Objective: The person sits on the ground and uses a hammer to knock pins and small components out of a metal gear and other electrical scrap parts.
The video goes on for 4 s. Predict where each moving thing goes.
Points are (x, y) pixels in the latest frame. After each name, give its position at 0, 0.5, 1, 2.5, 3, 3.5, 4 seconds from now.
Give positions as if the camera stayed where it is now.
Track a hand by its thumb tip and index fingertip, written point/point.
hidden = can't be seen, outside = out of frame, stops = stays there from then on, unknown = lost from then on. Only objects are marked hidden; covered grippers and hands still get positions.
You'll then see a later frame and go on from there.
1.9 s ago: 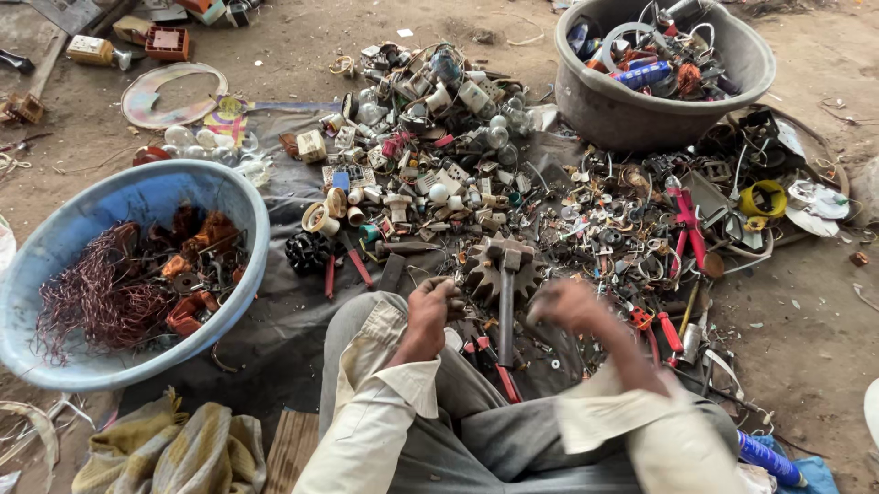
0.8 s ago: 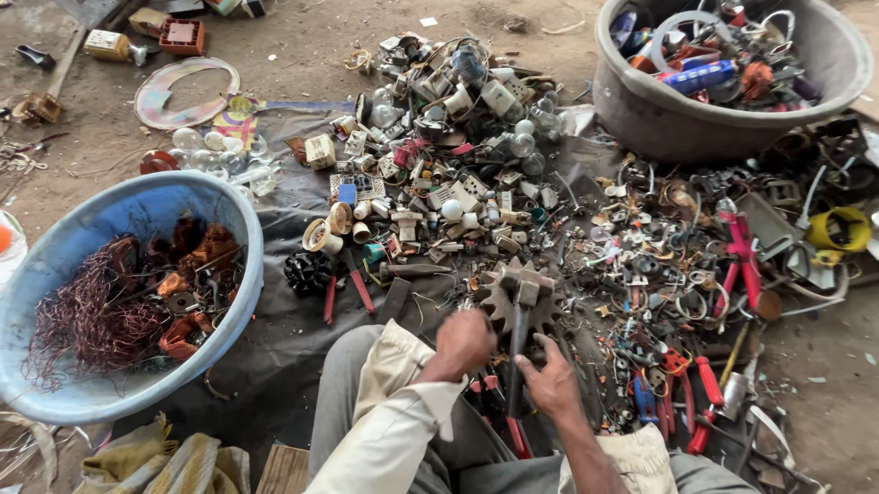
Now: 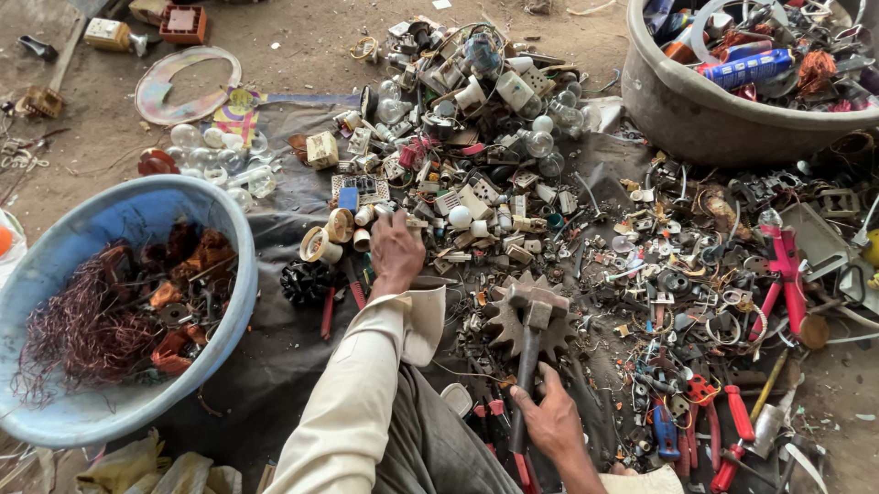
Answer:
metal hammer: (529, 351) (532, 350) (528, 341) (551, 345) (548, 348) (566, 341) (537, 346)
small round metal socket part: hidden hidden (405, 191) (499, 305) stops
left hand: (413, 237)/(408, 224) (401, 227)/(391, 227) (410, 192)/(408, 188) (486, 320)/(487, 324) (487, 323)/(485, 326) (491, 321)/(488, 322) (487, 312)/(482, 322)
right hand: (514, 388)/(543, 363) (514, 388)/(543, 366) (511, 384)/(540, 364) (544, 371)/(558, 364) (542, 374)/(557, 363) (558, 369)/(555, 383) (536, 372)/(553, 359)

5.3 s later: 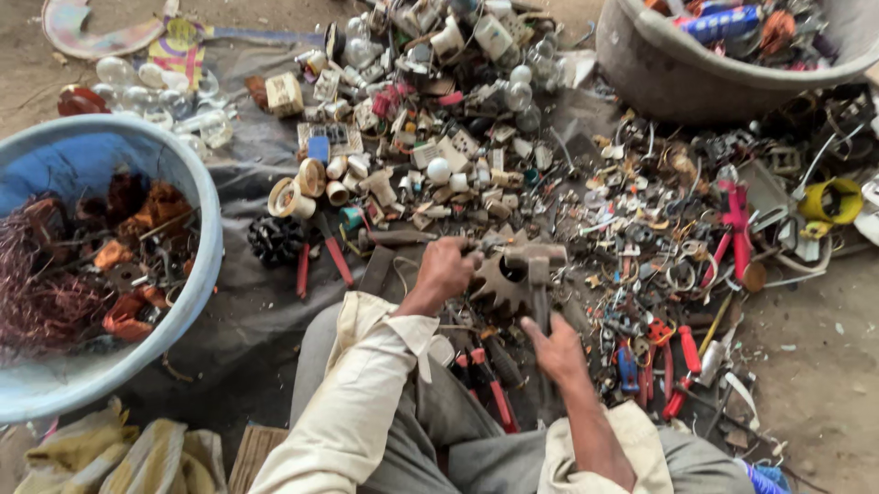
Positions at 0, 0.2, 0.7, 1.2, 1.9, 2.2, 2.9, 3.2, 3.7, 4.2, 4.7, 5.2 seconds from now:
metal hammer: (540, 299) (543, 295) (559, 314) stops
red and black pliers: (461, 364) (461, 364) (498, 368) (503, 339) (518, 327) (518, 326) (517, 321) (514, 318) (491, 331) (503, 319) (507, 317) (493, 322)
small round metal socket part: (477, 248) (487, 251) (460, 263) (467, 255) (481, 252) (481, 247) (484, 256) (483, 250) (465, 244) (477, 246) (480, 253) (465, 247)
left hand: (480, 256)/(474, 252) (482, 257)/(484, 257) (473, 261)/(471, 261) (463, 252)/(459, 259) (476, 251)/(479, 250) (476, 246)/(478, 238) (482, 269)/(474, 264) (480, 248)/(478, 250) (453, 229)/(476, 224) (465, 231)/(483, 230) (482, 248)/(491, 239) (447, 231)/(476, 235)
right hand: (525, 319)/(538, 319) (523, 324)/(538, 324) (504, 383)/(506, 373) (512, 375)/(504, 347) (523, 373)/(512, 342) (520, 371)/(512, 345) (522, 370)/(518, 361) (522, 360)/(524, 349) (503, 370)/(504, 346) (498, 357)/(503, 337) (504, 362)/(507, 349) (495, 366)/(500, 358)

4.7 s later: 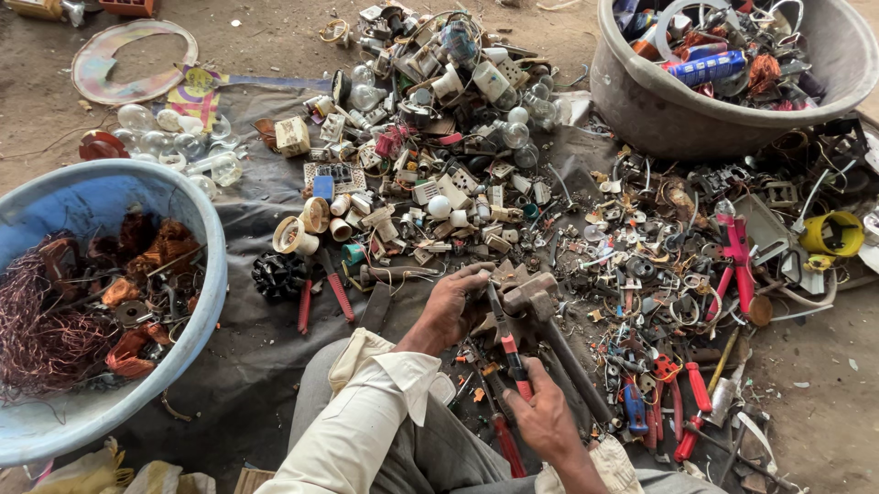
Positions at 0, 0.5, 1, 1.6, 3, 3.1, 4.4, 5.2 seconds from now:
metal hammer: (559, 340) (559, 340) (559, 340) (559, 340) (542, 329) (549, 330) (536, 337) (539, 332)
red and black pliers: (508, 344) (495, 349) (508, 345) (510, 352) (487, 414) stops
small round metal socket part: (482, 280) (467, 274) (457, 266) (91, 256) (482, 298) (483, 298) (482, 305) (507, 331)
left hand: (483, 276)/(493, 266) (450, 258)/(478, 262) (431, 250)/(465, 255) (138, 235)/(127, 244) (480, 281)/(463, 306) (478, 280)/(463, 307) (479, 304)/(479, 294) (505, 318)/(504, 320)
right hand: (506, 390)/(509, 376) (497, 393)/(502, 385) (502, 379)/(509, 355) (502, 386)/(508, 368) (535, 348)/(540, 342) (546, 352)/(560, 334) (535, 365)/(548, 345) (517, 348)/(513, 349)

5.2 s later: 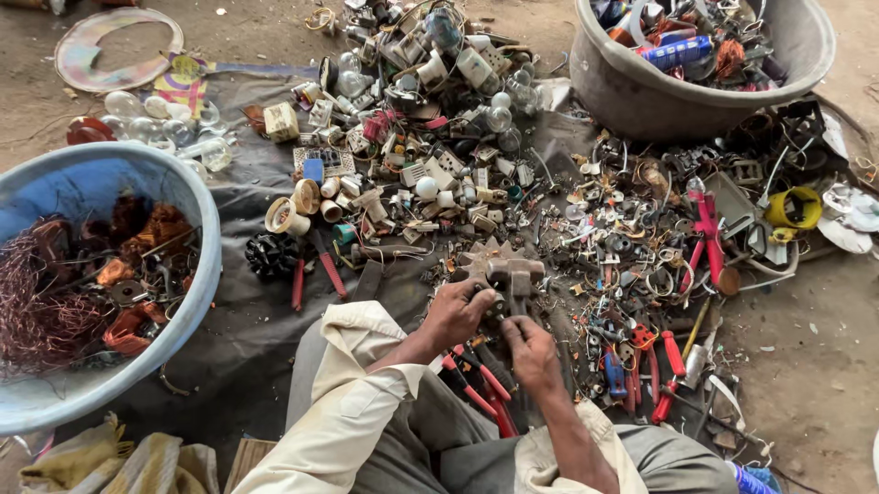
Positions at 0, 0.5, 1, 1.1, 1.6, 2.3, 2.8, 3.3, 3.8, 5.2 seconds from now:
small round metal socket part: (493, 305) (491, 322) (489, 319) (491, 319) (501, 321) (486, 306) (476, 296) hidden hidden hidden
left hand: (491, 292)/(491, 295) (495, 298)/(483, 307) (489, 292)/(475, 305) (491, 296)/(482, 301) (494, 297)/(483, 309) (399, 248)/(418, 256) (477, 281)/(491, 265) (404, 264)/(407, 254) (322, 262)/(293, 252) (329, 391)/(341, 373)
right hand: (503, 323)/(499, 325) (479, 339)/(478, 340) (488, 336)/(483, 342) (490, 335)/(485, 342) (498, 342)/(503, 364) (465, 336)/(472, 324) (495, 317)/(507, 296) (586, 336)/(585, 335) (473, 398)/(475, 358) (530, 469)/(536, 437)

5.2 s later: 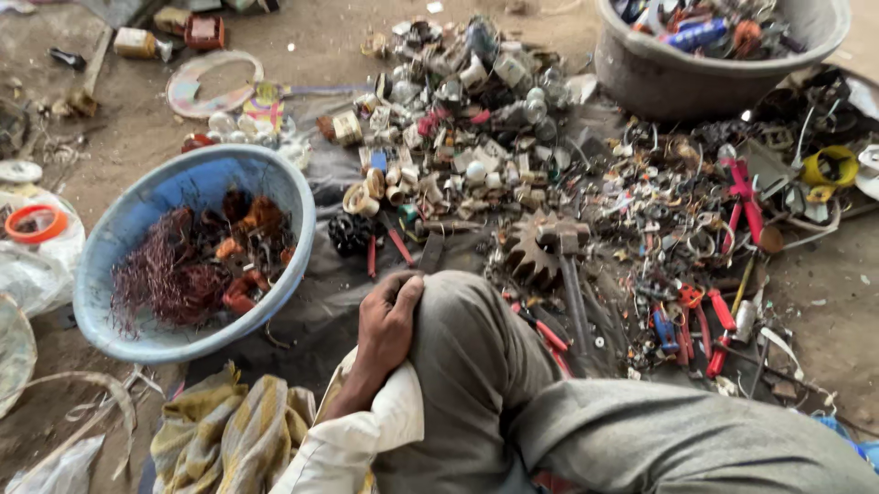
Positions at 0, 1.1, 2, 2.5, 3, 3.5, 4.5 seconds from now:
metal hammer: (571, 277) (571, 277) (555, 261) (560, 263) (544, 251) (554, 243) (560, 240)
small white switch piece: hidden hidden (475, 193) (512, 230) stops
left hand: (414, 281)/(420, 276) (446, 184)/(441, 185) (470, 186)/(471, 183) (501, 236)/(496, 232) (501, 242)/(498, 245) (503, 239)/(505, 227) (506, 241)/(507, 241)
right hand: (570, 344)/(574, 325) (732, 214)/(752, 196) (548, 279)/(564, 269) (548, 272)/(550, 273) (545, 264)/(554, 250) (551, 263)/(556, 257) (558, 263)/(562, 260)

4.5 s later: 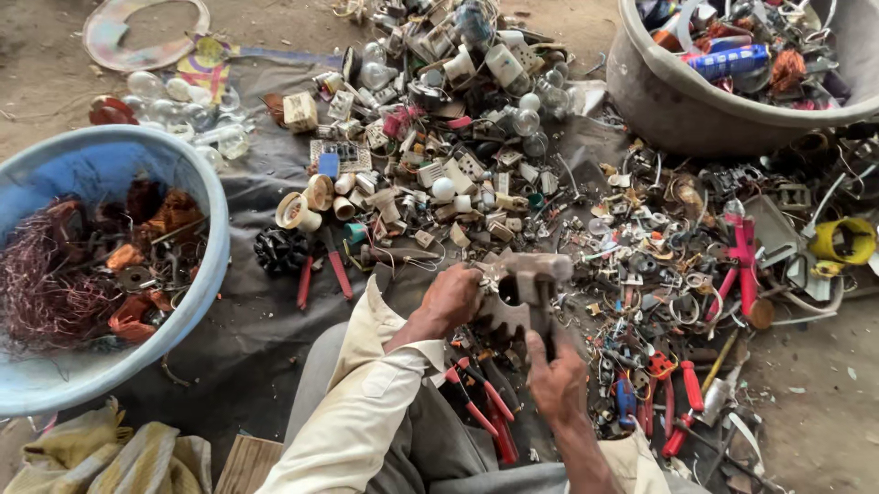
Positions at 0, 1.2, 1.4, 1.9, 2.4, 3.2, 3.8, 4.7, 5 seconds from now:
metal hammer: (538, 307) (542, 337) (534, 334) (536, 322) (536, 322) (536, 322) (536, 322) (544, 330) (544, 329)
small white switch piece: (488, 279) (490, 277) (496, 281) (520, 321) (505, 288) hidden hidden hidden hidden
left hand: (475, 290)/(477, 289) (485, 285)/(495, 282) (487, 283)/(491, 283) (519, 317)/(517, 315) (511, 288)/(508, 295) (486, 262)/(498, 254) (489, 248)/(493, 255) (491, 284)/(495, 269) (487, 277)/(488, 269)
right hand: (532, 339)/(537, 328) (526, 343)/(526, 346) (519, 347)/(533, 343) (527, 326)/(524, 318) (561, 310)/(561, 305) (576, 266)/(577, 263) (571, 271)/(566, 272) (528, 346)/(549, 334) (537, 326)/(538, 340)

